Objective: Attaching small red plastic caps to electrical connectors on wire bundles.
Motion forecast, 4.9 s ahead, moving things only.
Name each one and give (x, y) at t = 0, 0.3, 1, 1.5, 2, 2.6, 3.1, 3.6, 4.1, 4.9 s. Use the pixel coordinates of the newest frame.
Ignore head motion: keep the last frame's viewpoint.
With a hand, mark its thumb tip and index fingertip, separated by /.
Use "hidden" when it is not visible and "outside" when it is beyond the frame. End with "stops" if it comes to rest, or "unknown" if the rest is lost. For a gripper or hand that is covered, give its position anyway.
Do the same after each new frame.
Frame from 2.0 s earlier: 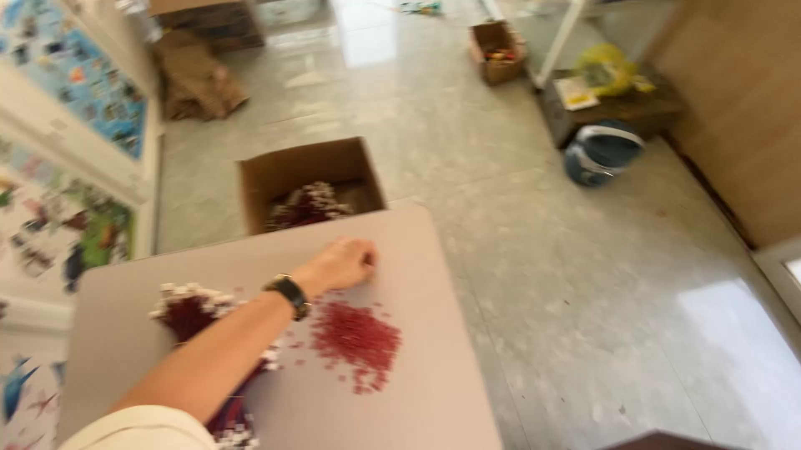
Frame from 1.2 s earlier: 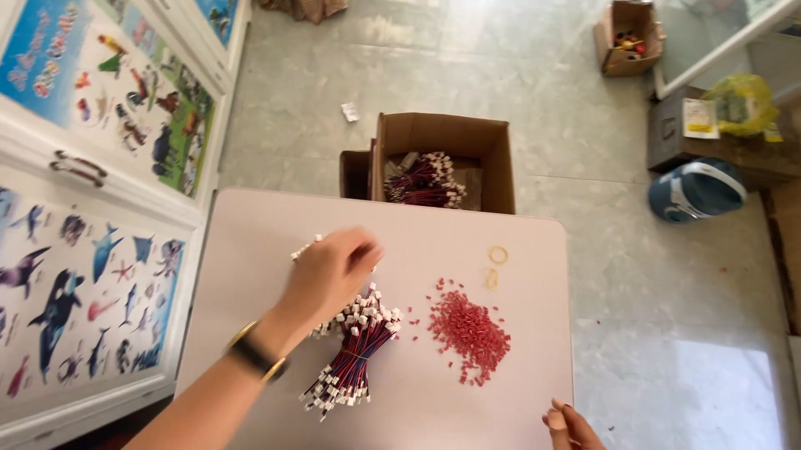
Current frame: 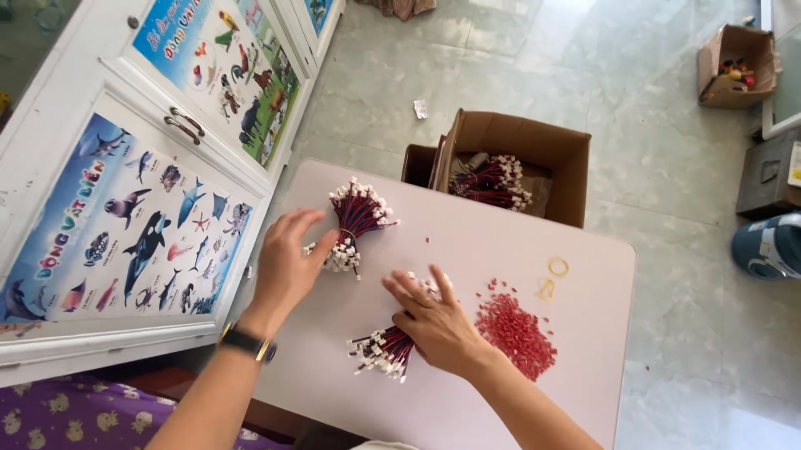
large wire bundle with white connectors: (398, 333) (426, 322) (458, 347) (479, 344) (453, 349) (405, 313) (394, 321) (392, 274) (390, 280) (374, 296)
thin yellow rubber band: (420, 317) (421, 313) (466, 346) hidden hidden hidden hidden hidden hidden hidden
small red plastic cap: (427, 240) (427, 240) (427, 240) (427, 240) (427, 240) (427, 240) (427, 240) (427, 240) (427, 240) (482, 230)
left hand: (334, 237)/(323, 219) (375, 315)/(380, 304) (429, 339)/(431, 351) (377, 230)/(373, 236) (271, 260)/(243, 236) (422, 330)/(413, 315) (395, 336)/(401, 304) (386, 296)/(392, 260) (401, 275)/(402, 261) (449, 230)/(452, 231)
right hand: (409, 332)/(402, 323) (440, 320)/(409, 320) (443, 371)/(433, 347) (469, 365)/(467, 349) (452, 375)/(423, 335) (395, 370)/(398, 332) (460, 362)/(452, 356) (379, 327)/(378, 316) (429, 261)/(430, 255) (510, 320)/(501, 313)

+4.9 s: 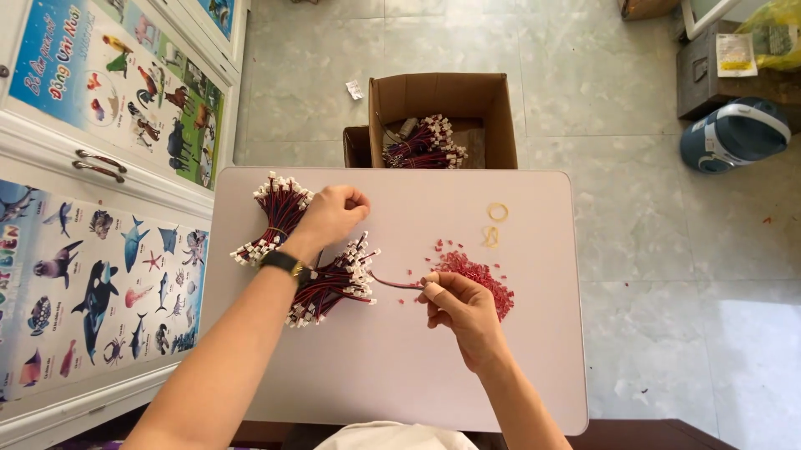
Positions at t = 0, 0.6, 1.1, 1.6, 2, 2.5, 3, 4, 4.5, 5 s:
single wire with white connectors: (398, 284) (394, 370) (399, 390) (401, 412) (400, 421) (369, 412) (366, 390) (334, 381) stops
single wire with white connectors: hidden hidden hidden hidden hidden hidden hidden (331, 326) (352, 362) (321, 389)
left hand: (361, 213)/(366, 213) (393, 347)/(403, 328) (388, 398)/(399, 393) (397, 428)/(401, 414) (394, 443)/(398, 436) (381, 422)/(386, 408) (378, 401)/(382, 396) (315, 342)/(312, 344) (352, 372)/(344, 369) (364, 307)/(369, 302)
right hand: (431, 287)/(423, 283) (407, 348)/(401, 353) (411, 380)/(403, 380) (415, 392)/(406, 398) (416, 404)/(403, 402) (401, 395)/(396, 402) (402, 374)/(395, 377) (353, 318)/(356, 304) (363, 356)/(368, 340) (401, 353)/(392, 344)

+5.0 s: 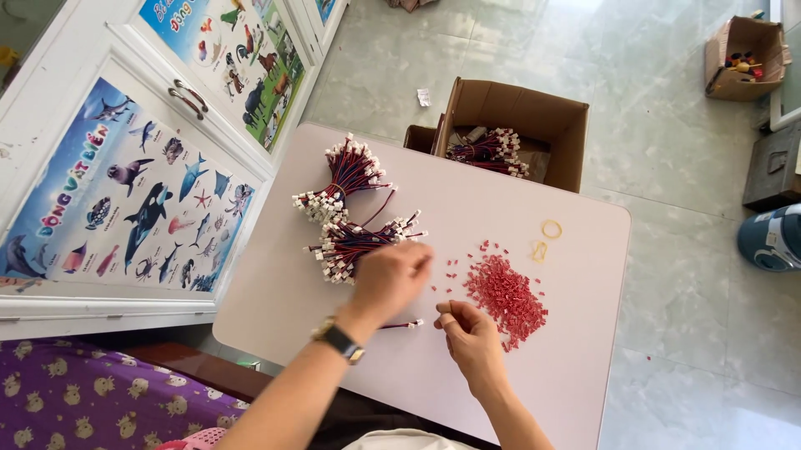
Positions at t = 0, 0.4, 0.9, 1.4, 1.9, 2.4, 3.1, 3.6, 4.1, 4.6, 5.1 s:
small bunch of red and blue wires: hidden hidden hidden hidden (380, 189) (357, 224) (363, 238) (350, 226) (333, 206) (345, 223) (362, 214)
left hand: (427, 262)/(433, 258) (379, 243)/(384, 237) (387, 236)/(385, 235) (386, 236)/(386, 235) (384, 199)/(378, 201) (360, 234)/(356, 236) (373, 248)/(372, 240) (358, 226)/(366, 219) (342, 205)/(350, 207) (350, 230)/(349, 223) (364, 221)/(360, 227)
right hand: (445, 317)/(436, 308) (408, 257)/(414, 239) (405, 232)/(402, 235) (407, 237)/(403, 228) (419, 248)/(413, 239) (390, 255)/(394, 237) (396, 251)/(399, 229) (387, 256)/(391, 242) (397, 247)/(393, 248) (400, 248)/(400, 243) (399, 249)/(400, 243)

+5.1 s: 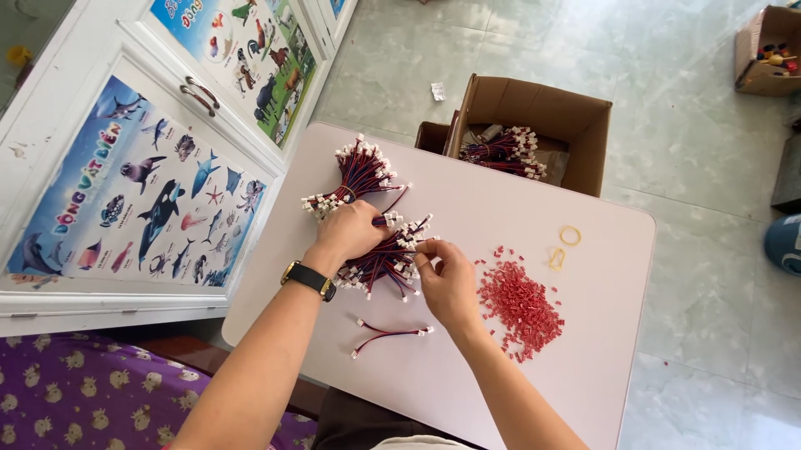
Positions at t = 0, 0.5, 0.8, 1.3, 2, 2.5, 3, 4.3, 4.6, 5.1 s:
small bunch of red and blue wires: (379, 221) (366, 219) (350, 205) (363, 194) (359, 232) (352, 218) (366, 210) (350, 210) (368, 235) (364, 229)
left hand: (381, 229)/(376, 234) (383, 230)/(375, 241) (358, 207)/(363, 211) (374, 194)/(384, 204) (362, 241)/(365, 227) (354, 227)/(362, 218) (371, 219)/(369, 219) (371, 218)/(358, 206) (397, 239)/(385, 225) (388, 236)/(373, 222)
right hand: (417, 259)/(417, 252) (395, 243)/(398, 228) (399, 247)/(402, 236) (423, 239)/(423, 228) (434, 246)/(432, 234) (405, 234)/(404, 227) (399, 234)/(396, 229) (424, 254)/(421, 247) (409, 244)/(410, 238) (391, 245)/(391, 242)

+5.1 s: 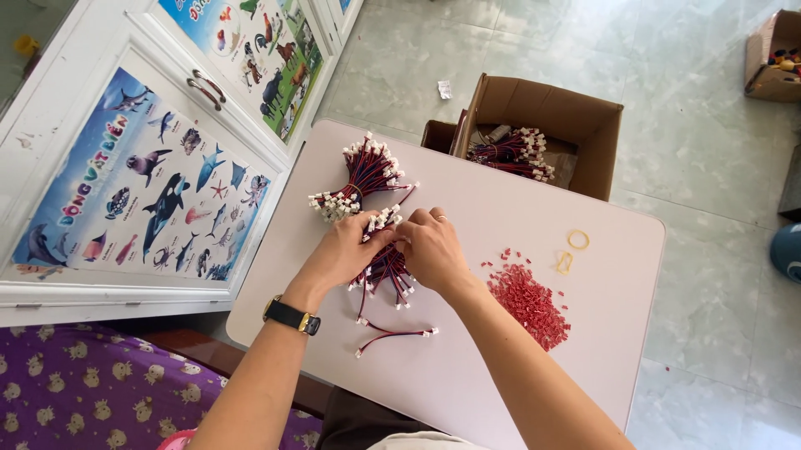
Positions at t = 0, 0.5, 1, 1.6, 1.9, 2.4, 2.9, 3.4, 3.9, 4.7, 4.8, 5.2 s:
large wire bundle with white connectors: (386, 262) (386, 262) (386, 262) (386, 262) (386, 262) (386, 262) (386, 262) (379, 250) (385, 235) (393, 226) stops
small bunch of red and blue wires: (373, 226) (360, 222) (351, 234) (349, 284) (350, 291) (403, 342) (418, 353) (402, 360) stops
single wire with white connectors: (363, 300) (363, 300) (363, 300) (363, 300) (363, 300) (363, 300) (363, 300) (338, 300) (357, 281) (550, 344) stops
left hand: (397, 234)/(381, 219) (383, 227)/(367, 228) (378, 231)/(359, 259) (370, 290)/(360, 290) (366, 300)/(363, 295) (402, 343)/(409, 327) (416, 361)/(420, 336) (350, 307)/(345, 302) (343, 294)/(343, 294) (461, 286)/(460, 288) (455, 278)/(452, 283) (481, 312)/(492, 287)
right hand: (398, 243)/(398, 240) (402, 243)/(402, 239) (446, 260)/(435, 250) (411, 280)/(411, 271) (419, 270)/(415, 268) (445, 339)/(426, 322) (411, 300)/(410, 263) (396, 272)/(387, 221) (415, 260)/(396, 207) (525, 357)/(510, 329) (533, 345)/(515, 341) (500, 331)/(488, 323)

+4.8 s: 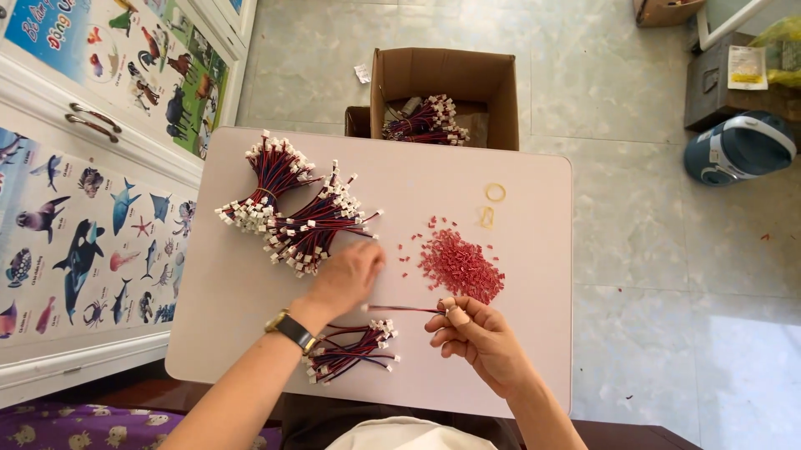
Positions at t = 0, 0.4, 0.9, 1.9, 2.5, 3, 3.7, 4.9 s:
single wire with white connectors: (404, 307) (391, 301) (375, 296) (349, 300) (345, 304) (356, 277) (340, 258) (327, 274)
single wire with white connectors: hidden hidden hidden hidden (332, 227) (342, 225) (368, 215) (368, 215)
left hand: (379, 260)/(378, 266) (390, 289)/(398, 262) (379, 297)/(378, 298) (355, 301)/(360, 293) (360, 305)/(358, 296) (373, 283)/(375, 277) (365, 260)/(375, 250) (364, 284)/(370, 271)
right hand: (456, 308)/(441, 308) (417, 302)/(408, 297) (389, 305)/(381, 304) (380, 290)/(372, 299) (359, 297)/(357, 304) (373, 234)/(372, 232) (389, 255)/(390, 235) (369, 273)/(371, 276)

